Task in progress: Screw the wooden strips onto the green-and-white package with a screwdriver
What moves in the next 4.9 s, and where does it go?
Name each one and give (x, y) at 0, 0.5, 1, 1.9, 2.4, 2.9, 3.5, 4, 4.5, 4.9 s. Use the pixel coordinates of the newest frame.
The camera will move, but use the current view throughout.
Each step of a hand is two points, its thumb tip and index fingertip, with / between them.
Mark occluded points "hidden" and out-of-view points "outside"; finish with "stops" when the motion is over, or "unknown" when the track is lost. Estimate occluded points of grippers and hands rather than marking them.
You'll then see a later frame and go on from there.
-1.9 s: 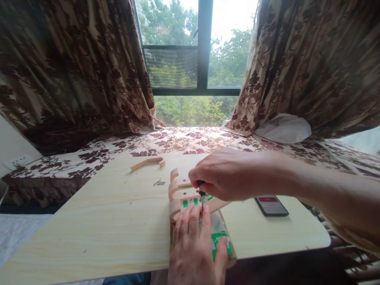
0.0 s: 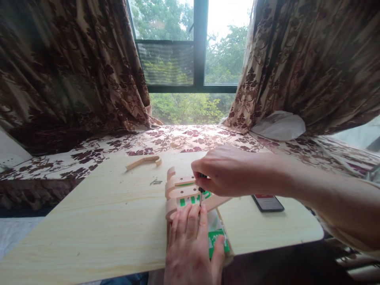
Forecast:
right hand: (202, 176)/(211, 183) (202, 175)/(211, 183) (202, 179)/(207, 185) (202, 186)/(209, 192) (207, 183)/(209, 186) (204, 180)/(210, 183) (203, 183)/(207, 185) (203, 180)/(208, 186) (204, 176)/(210, 182) (207, 176)/(211, 181)

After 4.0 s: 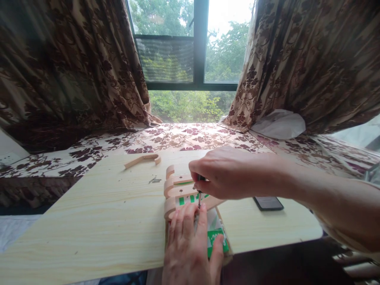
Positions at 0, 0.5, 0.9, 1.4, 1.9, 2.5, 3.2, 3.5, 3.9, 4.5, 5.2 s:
black-handled screwdriver: (199, 191) (201, 189) (204, 187) (199, 191) (198, 191) (198, 194) (202, 186) (200, 194) (194, 179) (199, 178) (196, 181)
green-and-white package with wooden strips: (201, 215) (200, 216) (201, 216) (200, 216) (200, 216) (198, 215) (197, 210) (197, 211) (196, 211) (194, 210) (193, 209)
left hand: (212, 236)/(203, 206) (213, 236)/(204, 206) (212, 235)/(205, 206) (212, 235)/(204, 206) (213, 235)/(204, 206) (223, 243)/(202, 207) (213, 233)/(202, 203) (217, 236)/(204, 203) (218, 240)/(205, 204) (226, 244)/(205, 204) (227, 239)/(204, 203)
right hand: (202, 179)/(207, 185) (203, 175)/(209, 181) (206, 175)/(210, 180) (198, 180)/(202, 182) (203, 179)/(207, 186) (194, 177)/(198, 182) (197, 173)/(199, 173) (195, 172)/(197, 176) (195, 178)/(194, 179) (197, 181)/(201, 184) (197, 175)/(203, 180)

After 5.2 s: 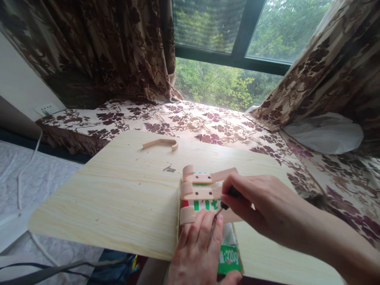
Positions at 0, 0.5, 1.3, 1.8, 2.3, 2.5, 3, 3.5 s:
black-handled screwdriver: (224, 204) (226, 205) (230, 201) (230, 201) (234, 199) (226, 207) (228, 205) (230, 201)
right hand: (227, 198)/(232, 205) (228, 198)/(233, 206) (229, 203)/(237, 209) (230, 206)/(239, 212) (234, 203)/(239, 205) (234, 210)/(243, 218) (234, 209)/(240, 215) (230, 204)/(238, 211)

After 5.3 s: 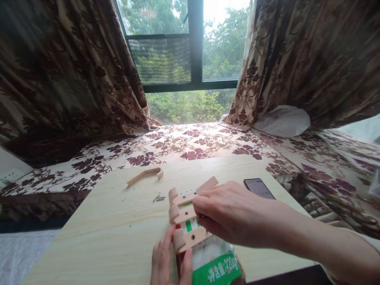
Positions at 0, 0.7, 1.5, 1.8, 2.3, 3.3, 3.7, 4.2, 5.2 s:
black-handled screwdriver: (202, 216) (206, 220) (208, 212) (208, 210) (202, 209) (204, 215) (203, 219) (204, 217) (207, 219)
right hand: (204, 216)/(211, 220) (204, 208)/(211, 213) (200, 218)/(201, 219) (202, 198)/(209, 199) (198, 211)/(202, 208) (200, 216)/(207, 216) (200, 220)/(207, 221) (202, 219)/(209, 221) (213, 216)/(216, 220)

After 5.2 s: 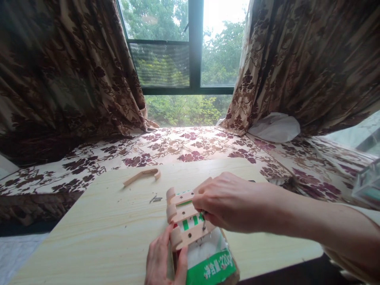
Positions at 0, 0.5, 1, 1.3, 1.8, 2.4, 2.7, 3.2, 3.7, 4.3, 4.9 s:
black-handled screwdriver: (204, 215) (211, 216) (205, 223) (201, 198) (192, 210) (190, 217) (193, 216) (200, 199) (217, 208) (211, 220) (211, 222)
left hand: (179, 247)/(172, 226) (181, 247)/(173, 227) (182, 245)/(174, 227) (182, 245)/(174, 226) (184, 245)/(174, 226) (187, 245)/(175, 228) stops
right hand: (210, 212)/(213, 216) (218, 212)/(220, 219) (208, 218)/(213, 227) (206, 201)/(212, 209) (186, 202)/(196, 209) (182, 209)/(192, 215) (186, 208)/(195, 213) (191, 196)/(199, 203) (223, 213)/(221, 212) (215, 220)/(220, 223) (209, 223)/(216, 235)

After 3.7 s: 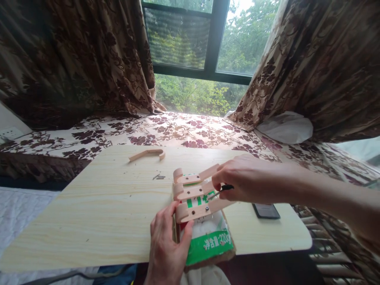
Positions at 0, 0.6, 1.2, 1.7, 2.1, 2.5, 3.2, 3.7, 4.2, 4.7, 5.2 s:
black-handled screwdriver: (221, 190) (213, 200) (213, 201) (214, 203) (210, 202) (209, 194) (217, 186) (217, 187) (222, 191) (217, 195) (211, 197)
left hand: (186, 220)/(178, 203) (185, 220)/(177, 204) (187, 219)/(178, 203) (186, 219)/(178, 204) (186, 218)/(178, 203) (185, 232)/(176, 214) (213, 249)/(212, 230) (215, 252)/(216, 230) (213, 250)/(213, 223) (215, 243)/(204, 207) (214, 242)/(205, 204)
right hand: (226, 195)/(225, 195) (217, 200)/(221, 204) (211, 202)/(216, 213) (224, 200)/(219, 206) (214, 199)/(218, 200) (210, 193)/(200, 196) (209, 178)/(212, 177) (213, 185)/(213, 186) (230, 192)/(219, 194) (222, 195)/(211, 199) (217, 213)/(217, 200)

